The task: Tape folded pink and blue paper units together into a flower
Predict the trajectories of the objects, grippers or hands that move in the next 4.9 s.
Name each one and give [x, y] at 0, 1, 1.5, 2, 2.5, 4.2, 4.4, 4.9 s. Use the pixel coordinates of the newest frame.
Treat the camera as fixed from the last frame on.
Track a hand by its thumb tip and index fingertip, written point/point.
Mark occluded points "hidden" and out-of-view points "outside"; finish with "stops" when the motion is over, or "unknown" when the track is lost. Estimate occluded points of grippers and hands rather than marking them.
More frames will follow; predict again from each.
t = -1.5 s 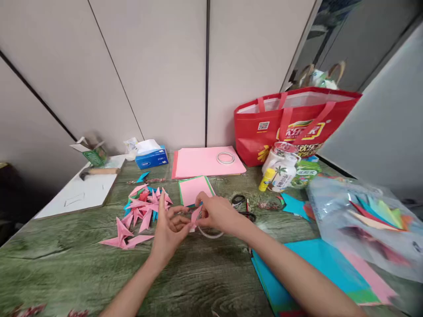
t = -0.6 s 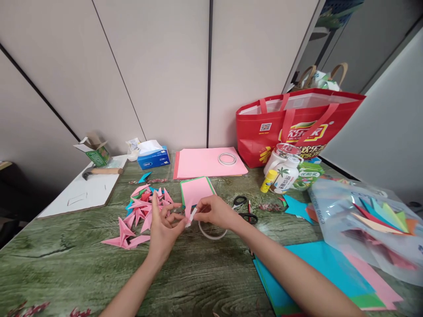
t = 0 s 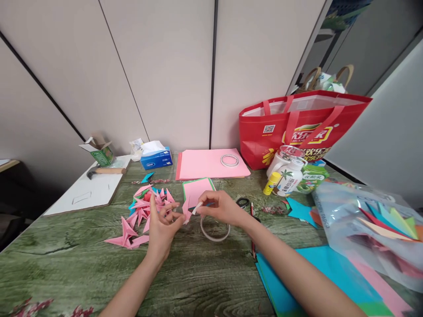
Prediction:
folded pink paper unit: [186, 211] [188, 213] [189, 213] [188, 213] [188, 214] [192, 230] [194, 232] [195, 234]
short white tape strip: [197, 208] [192, 214] [192, 214] [192, 215] [192, 211] hidden hidden hidden
left hand: [185, 215]/[153, 193] [187, 215]/[154, 192] [187, 215]/[156, 192] [187, 216]/[157, 192] [187, 217]/[153, 193] [149, 232]/[175, 223] [144, 241]/[178, 226] [157, 259]/[180, 230]
right hand: [196, 213]/[200, 212] [190, 215]/[196, 215] [191, 214]/[196, 215] [191, 215]/[197, 216] [189, 217]/[195, 217] [194, 226]/[195, 225] [192, 224]/[195, 224] [189, 223]/[194, 223]

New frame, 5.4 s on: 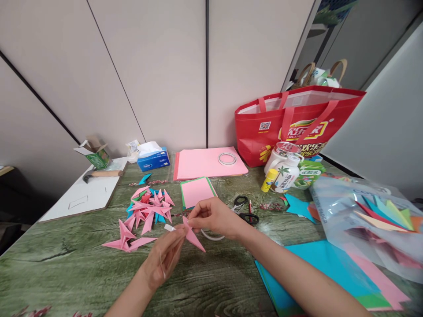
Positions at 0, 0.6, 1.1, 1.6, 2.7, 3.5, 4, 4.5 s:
folded pink paper unit: [193, 235] [182, 224] [179, 211] [182, 223] stops
folded pink paper unit: hidden hidden hidden [166, 202] [166, 202] [166, 199] [171, 210] [171, 208]
short white tape strip: [169, 228] [193, 207] hidden hidden hidden hidden hidden hidden
left hand: [154, 270]/[178, 234] [181, 233]/[138, 222] [180, 214]/[152, 193] [179, 213]/[161, 195] [148, 207]/[135, 196] [157, 207]/[117, 200] [176, 213]/[139, 196] [177, 213]/[141, 195]
right hand: [186, 226]/[192, 223] [187, 215]/[186, 209] unknown

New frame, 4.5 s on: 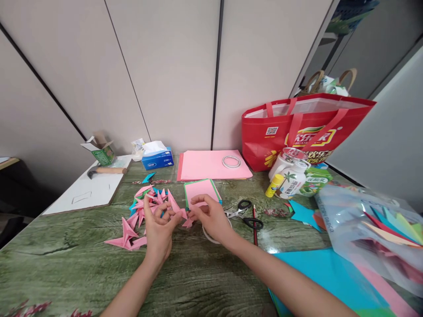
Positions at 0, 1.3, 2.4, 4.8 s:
folded pink paper unit: [176, 208] [191, 213] [191, 213] [193, 234]
left hand: [182, 213]/[146, 193] [191, 216]/[156, 192] [192, 217]/[159, 193] unknown
right hand: [191, 208]/[193, 202] [197, 212]/[199, 201] [193, 221]/[197, 203] [191, 224]/[192, 223]

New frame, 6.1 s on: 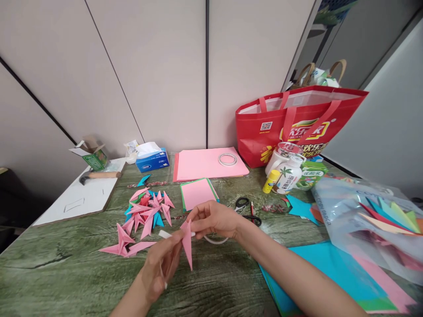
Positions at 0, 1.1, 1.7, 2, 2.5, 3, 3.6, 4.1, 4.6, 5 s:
folded pink paper unit: [187, 241] [197, 235] stops
folded pink paper unit: [166, 213] hidden [169, 213] [172, 214] [188, 211] [178, 211] [185, 217] [185, 215] stops
short white tape strip: [165, 234] [187, 210] [194, 207] [197, 205] [181, 202] [184, 208] [189, 215] [187, 217] [187, 219] [190, 213]
left hand: [174, 260]/[181, 236] [175, 214]/[156, 194] [171, 216]/[166, 194] [168, 220]/[164, 194] [178, 215]/[154, 193] [180, 216]/[169, 198] [184, 216]/[170, 198] [183, 216]/[166, 198] [184, 218]/[165, 197] [186, 220]/[167, 198]
right hand: [190, 229]/[189, 223] [189, 217]/[192, 214] [193, 212]/[195, 210] [194, 213]/[191, 205] [191, 217]/[185, 199] [184, 223]/[191, 197] [192, 211]/[190, 204] [191, 215]/[193, 213] [190, 217]/[192, 213] [188, 221]/[193, 212]

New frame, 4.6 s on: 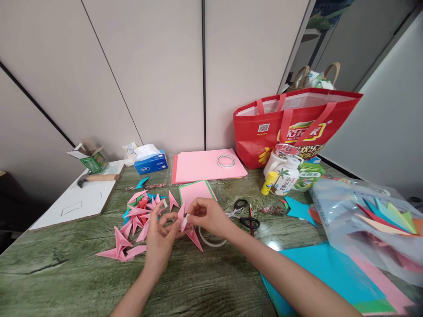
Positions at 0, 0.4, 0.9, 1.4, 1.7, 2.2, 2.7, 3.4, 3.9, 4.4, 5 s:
folded pink paper unit: [182, 217] [183, 216] [184, 216] [181, 218] [184, 223] [187, 242] [188, 248] [195, 225] stops
folded pink paper unit: [172, 201] [172, 201] [172, 201] [172, 201] [172, 201] [172, 201] [172, 201] [172, 201] [172, 201] [172, 201] [181, 198]
short white tape strip: hidden hidden hidden hidden hidden [162, 239] [162, 255] [178, 229] [186, 215] hidden hidden
left hand: [182, 221]/[163, 200] [184, 223]/[165, 200] [183, 222]/[165, 200] [186, 224]/[170, 205] [183, 226]/[165, 207] [177, 240]/[179, 230] [159, 248]/[180, 236] [180, 225]/[176, 210] [184, 226]/[186, 214] [178, 221]/[180, 210] [183, 224]/[179, 202]
right hand: [188, 219]/[190, 216] [186, 224]/[191, 215] [187, 221]/[192, 214] [187, 222]/[189, 216] [188, 219]/[188, 214] [188, 230]/[189, 223] [184, 237]/[188, 221] [191, 215]/[191, 212] [187, 215]/[185, 213] [192, 210]/[185, 207] [192, 202]/[200, 181]

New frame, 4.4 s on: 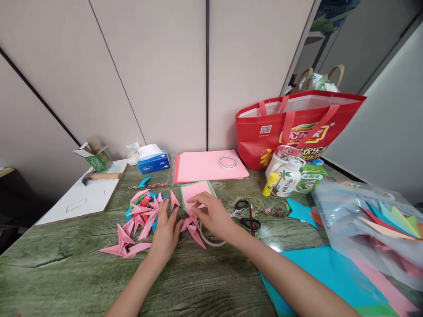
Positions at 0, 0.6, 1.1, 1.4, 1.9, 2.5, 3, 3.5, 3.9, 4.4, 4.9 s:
folded pink paper unit: [174, 200] [183, 197] [193, 209] [191, 215] [184, 214] [185, 216] [186, 216] [185, 217] [185, 221] [187, 225] [191, 237]
short white tape strip: hidden hidden hidden hidden [191, 213] hidden hidden hidden [189, 217] [191, 223] hidden
left hand: [179, 220]/[181, 209] [184, 222]/[181, 201] [183, 222]/[183, 212] [193, 226]/[191, 219] [186, 221]/[180, 217] [189, 224]/[184, 218] [189, 225]/[185, 217] [191, 226]/[189, 223] [193, 227]/[190, 227] [194, 229]/[191, 228] [186, 235]/[192, 233]
right hand: [194, 209]/[187, 206] [194, 201]/[202, 180] [192, 206]/[200, 178] [189, 217]/[195, 181] [193, 206]/[192, 210] [192, 215]/[190, 216] [192, 216]/[190, 216] [192, 219]/[189, 220] [191, 221]/[188, 214] [192, 222]/[191, 221] [186, 224]/[192, 224]

